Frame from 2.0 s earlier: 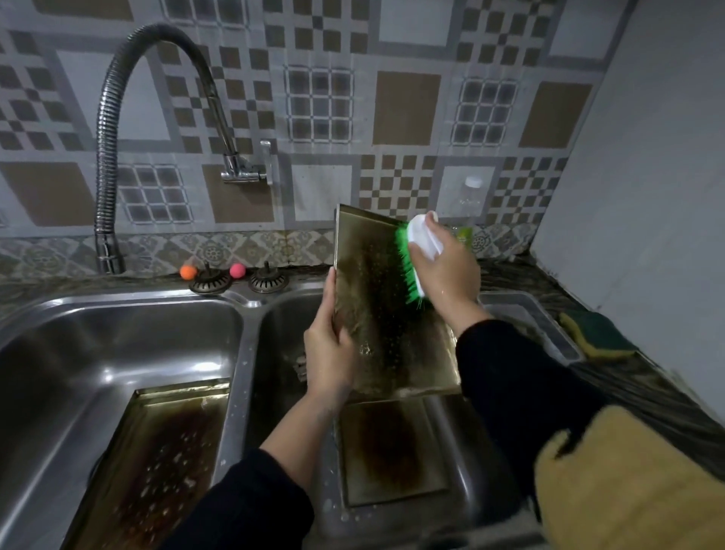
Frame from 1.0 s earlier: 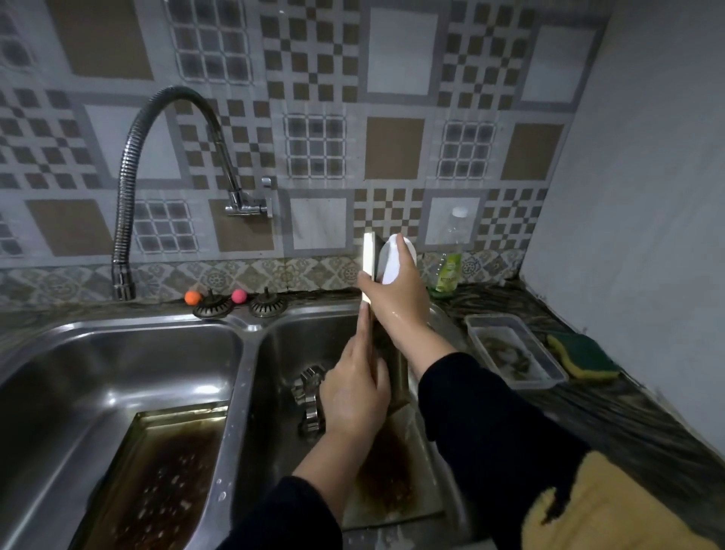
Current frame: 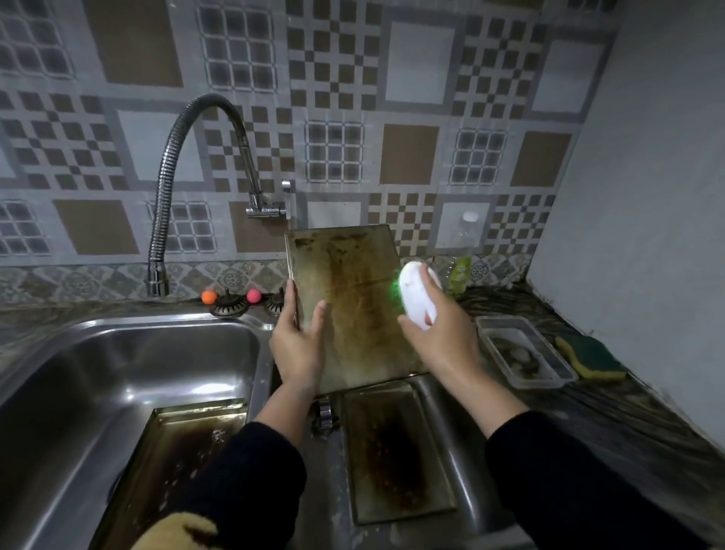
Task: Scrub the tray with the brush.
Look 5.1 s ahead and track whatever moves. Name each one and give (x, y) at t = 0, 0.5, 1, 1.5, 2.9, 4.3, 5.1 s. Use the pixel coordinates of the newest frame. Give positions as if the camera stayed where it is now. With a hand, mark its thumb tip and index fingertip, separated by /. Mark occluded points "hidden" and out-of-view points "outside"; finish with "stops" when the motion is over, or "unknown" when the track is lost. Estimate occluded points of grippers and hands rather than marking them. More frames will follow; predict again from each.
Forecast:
white scrub brush with green bristles: (416, 295) (374, 261) (412, 259) (451, 264) (312, 346) (379, 407) (513, 349)
stained metal baking tray: (352, 308) (392, 318) (403, 308) (399, 312) (188, 424) (160, 480) (160, 480)
left hand: (326, 301)/(291, 279) (361, 307)/(338, 276) (372, 299)/(348, 268) (370, 307)/(345, 273) (156, 417)/(131, 395) (267, 383)/(261, 375) (357, 459)/(351, 452)
right hand: (401, 314)/(424, 261) (371, 262)/(386, 215) (407, 261)/(430, 220) (445, 253)/(471, 226) (296, 352)/(316, 310) (351, 391)/(361, 364) (503, 339)/(505, 319)

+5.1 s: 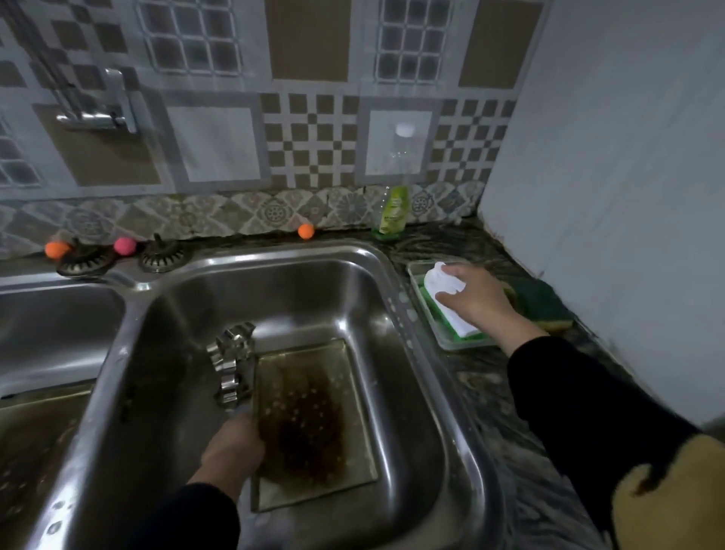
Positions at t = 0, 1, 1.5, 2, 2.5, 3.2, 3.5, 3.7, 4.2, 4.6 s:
white scrub brush with green bristles: (447, 301) (293, 331) (190, 276) (223, 298) (300, 317) (293, 218) (310, 183) (333, 195) (211, 316) (222, 256)
stained metal baking tray with amber underside: (310, 423) (287, 373) (231, 326) (216, 316) (213, 310) (247, 276) (239, 327) (244, 337) (193, 281) (228, 289)
left hand: (264, 436)/(261, 426) (225, 373)/(213, 319) (169, 334)/(143, 274) (164, 325)/(134, 264) (162, 316)/(129, 252) (232, 343)/(186, 268) (190, 325)/(151, 271) (184, 339)/(129, 265) (161, 271)/(97, 218) (187, 274)/(141, 223)
right hand: (436, 290)/(442, 265) (277, 328)/(292, 281) (174, 276)/(195, 222) (204, 296)/(229, 247) (288, 307)/(316, 273) (234, 221)/(299, 172) (271, 205)/(319, 173) (301, 217)/(345, 188) (198, 332)/(222, 250) (206, 255)/(229, 192)

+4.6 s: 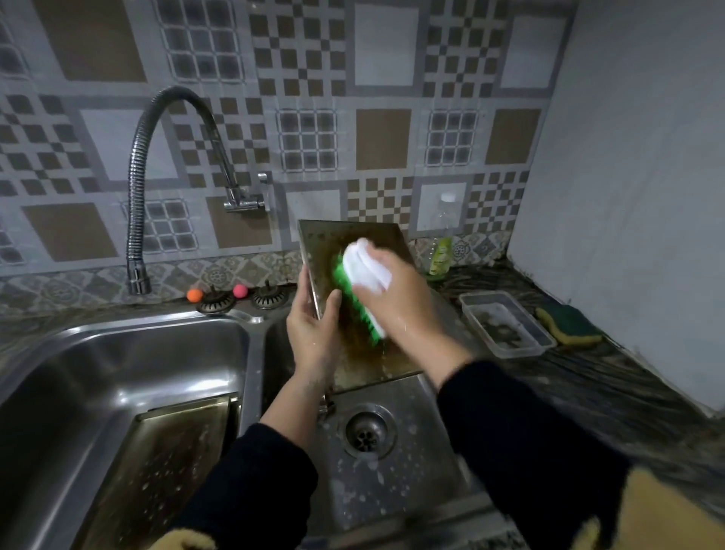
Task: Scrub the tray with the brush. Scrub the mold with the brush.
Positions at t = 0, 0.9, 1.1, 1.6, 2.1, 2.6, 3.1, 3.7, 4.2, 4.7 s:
white scrub brush with green bristles: (361, 282) (420, 259) (423, 248) (354, 266) (285, 284) (309, 325) (336, 362) (371, 357) (400, 354) (484, 294)
stained metal baking tray with amber underside: (362, 304) (391, 319) (385, 290) (306, 341) (179, 389) (176, 470) (168, 473) stops
metal cookie cutter mold: hidden hidden hidden hidden hidden hidden hidden (314, 390) (354, 373) (377, 342)
left hand: (336, 296)/(306, 266) (369, 314)/(345, 272) (384, 326)/(386, 275) (290, 323)/(243, 293) (164, 375)/(120, 350) (167, 477)/(133, 454) (211, 378)/(196, 365) (326, 398)/(306, 395) (362, 377)/(359, 379) (390, 350)/(370, 333)
right hand: (355, 282)/(365, 244) (400, 247)/(431, 218) (377, 244)/(410, 217) (359, 239)/(349, 256) (265, 287)/(286, 250) (298, 329)/(310, 291) (327, 365)/(329, 333) (363, 358)/(360, 333) (393, 353)/(388, 330) (475, 297)/(478, 262)

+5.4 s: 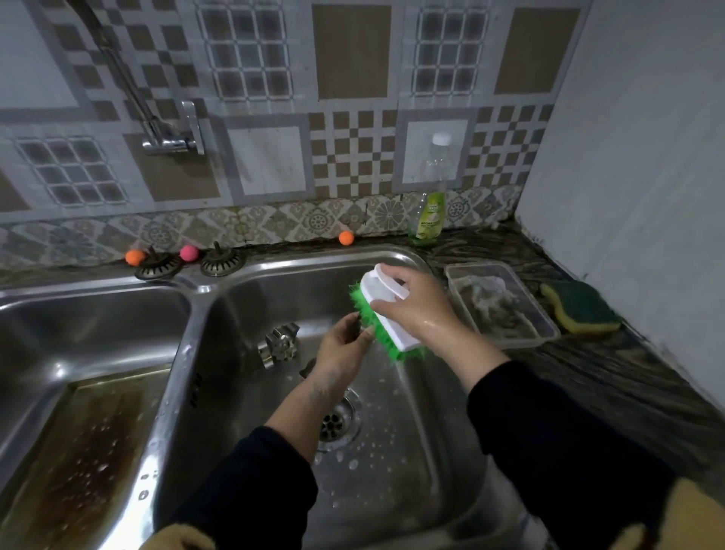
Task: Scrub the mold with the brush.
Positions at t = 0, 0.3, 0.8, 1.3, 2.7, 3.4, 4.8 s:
white scrub brush with green bristles: (385, 311) (370, 330) (367, 329) (371, 352) (302, 340) (319, 335) (481, 266)
metal cookie cutter mold: (362, 327) (340, 338) (323, 330) (328, 315) (88, 390) hidden hidden
rounded metal cookie cutter mold: hidden hidden hidden hidden (279, 379) (279, 379) (346, 334)
left hand: (373, 331)/(364, 318) (357, 340)/(344, 326) (344, 341)/(335, 308) (336, 326)/(325, 299) (109, 396)/(108, 385) (159, 327)/(165, 322) (360, 334)/(352, 317)
right hand: (371, 298)/(377, 260) (356, 317)/(365, 281) (349, 312)/(355, 275) (345, 332)/(355, 299) (285, 324)/(301, 293) (310, 363)/(309, 298) (471, 273)/(486, 222)

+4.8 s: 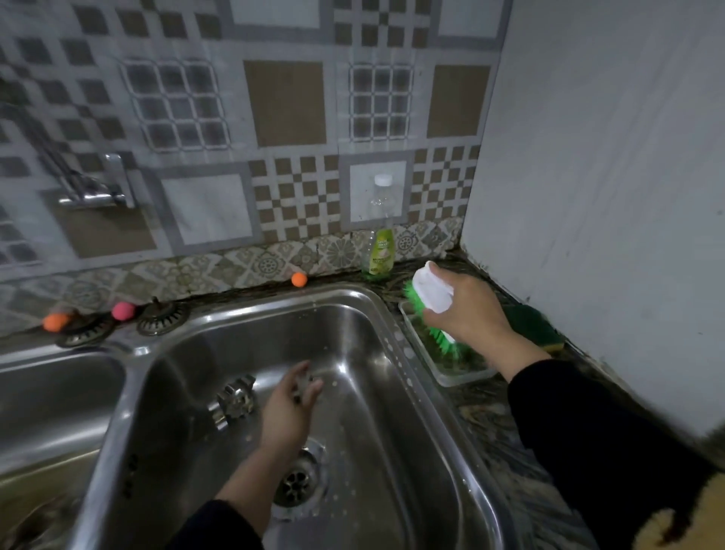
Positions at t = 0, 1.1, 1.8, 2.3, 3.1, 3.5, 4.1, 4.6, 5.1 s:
white scrub brush with green bristles: (432, 302) (301, 356) (294, 382) (274, 392) (250, 389) (319, 343) (442, 331) (438, 329) (294, 388)
rounded metal cookie cutter mold: (302, 387) (257, 393) (248, 395) (235, 387) (16, 540) hidden hidden hidden outside
gingerbread-man metal cookie cutter mold: hidden hidden hidden hidden hidden hidden (229, 416) (280, 405) (283, 422)
left hand: (319, 382)/(310, 364) (277, 401)/(258, 361) (256, 381)/(266, 359) (251, 388)/(247, 365) (51, 545)/(39, 504) (147, 371)/(156, 357) (235, 431)/(224, 411) (295, 405)/(283, 398) (303, 419)/(299, 413)
right hand: (422, 310)/(432, 258) (289, 365)/(300, 307) (279, 394)/(284, 328) (267, 406)/(255, 341) (240, 407)/(246, 345) (307, 356)/(312, 300) (429, 340)/(436, 297) (429, 340)/(434, 293) (290, 406)/(281, 346)

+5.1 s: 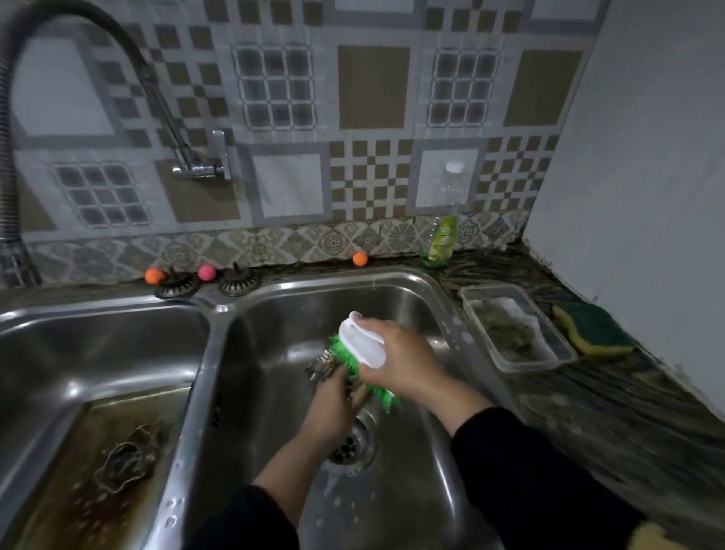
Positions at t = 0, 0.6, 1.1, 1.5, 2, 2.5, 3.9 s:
white scrub brush with green bristles: (361, 354) (349, 373) (363, 397) (381, 399) (346, 384) (307, 338) (491, 295)
gingerbread-man metal cookie cutter mold: (349, 383) (329, 397) (324, 387) (317, 385) (305, 370) (245, 350) (118, 495)
left hand: (364, 385)/(361, 379) (348, 399)/(338, 384) (327, 387)/(318, 359) (326, 386)/(312, 359) (320, 378)/(329, 375) (264, 356)/(270, 349) (305, 360)/(301, 345)
right hand: (358, 369)/(351, 315) (344, 388)/(343, 330) (351, 408)/(357, 351) (363, 398)/(375, 349) (333, 399)/(339, 337) (313, 370)/(296, 310) (481, 309)/(487, 257)

